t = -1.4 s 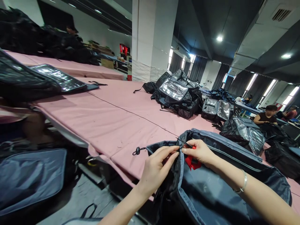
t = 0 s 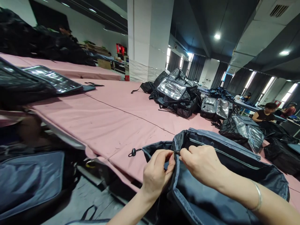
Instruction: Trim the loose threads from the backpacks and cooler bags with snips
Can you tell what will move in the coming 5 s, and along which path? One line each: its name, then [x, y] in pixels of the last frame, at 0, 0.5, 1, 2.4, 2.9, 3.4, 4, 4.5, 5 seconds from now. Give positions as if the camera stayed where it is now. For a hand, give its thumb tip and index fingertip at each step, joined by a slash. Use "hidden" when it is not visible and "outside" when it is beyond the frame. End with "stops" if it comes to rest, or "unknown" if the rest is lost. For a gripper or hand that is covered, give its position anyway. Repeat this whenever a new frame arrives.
black backpack with blue-gray lining: [216, 180] [217, 181] [218, 180] [216, 178] [216, 179] [216, 181] [218, 184] stops
red thread snips: [180, 154] [202, 131] hidden hidden [192, 140] [192, 140] [196, 136] stops
left hand: [170, 156]/[172, 156] [176, 136]/[173, 130] [166, 143]/[174, 145] [183, 140]/[184, 141] [176, 133]/[175, 137] [177, 133]/[175, 137] [170, 127]/[169, 132] [183, 135]/[181, 135] [186, 137]/[188, 136]
right hand: [183, 156]/[187, 160] [197, 131]/[197, 128] [197, 145]/[194, 145] [189, 142]/[188, 145] [190, 142]/[190, 137] [185, 139]/[188, 138] [188, 133]/[190, 134] [190, 134]/[192, 138] [190, 136]/[195, 138]

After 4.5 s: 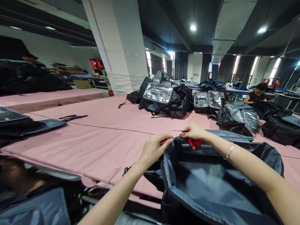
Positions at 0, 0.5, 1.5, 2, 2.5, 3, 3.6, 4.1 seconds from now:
black backpack with blue-gray lining: [218, 178] [219, 179] [219, 182] [218, 183] [218, 183] [220, 184] stops
red thread snips: [190, 135] [189, 136] [190, 134] [190, 133] [190, 132] [187, 131] [181, 141] [193, 135]
left hand: [172, 140]/[172, 140] [176, 141]/[178, 139] [177, 141]/[177, 142] [175, 142]/[177, 141] [176, 141]/[175, 143] [169, 137]/[166, 139] [168, 138]/[165, 139] [169, 136]/[169, 134]
right hand: [181, 136]/[184, 139] [181, 138]/[187, 139] [182, 136]/[186, 138] [182, 135]/[186, 138] [183, 134]/[187, 136] [182, 131]/[184, 128] [178, 144]/[180, 142] [186, 136]/[190, 137]

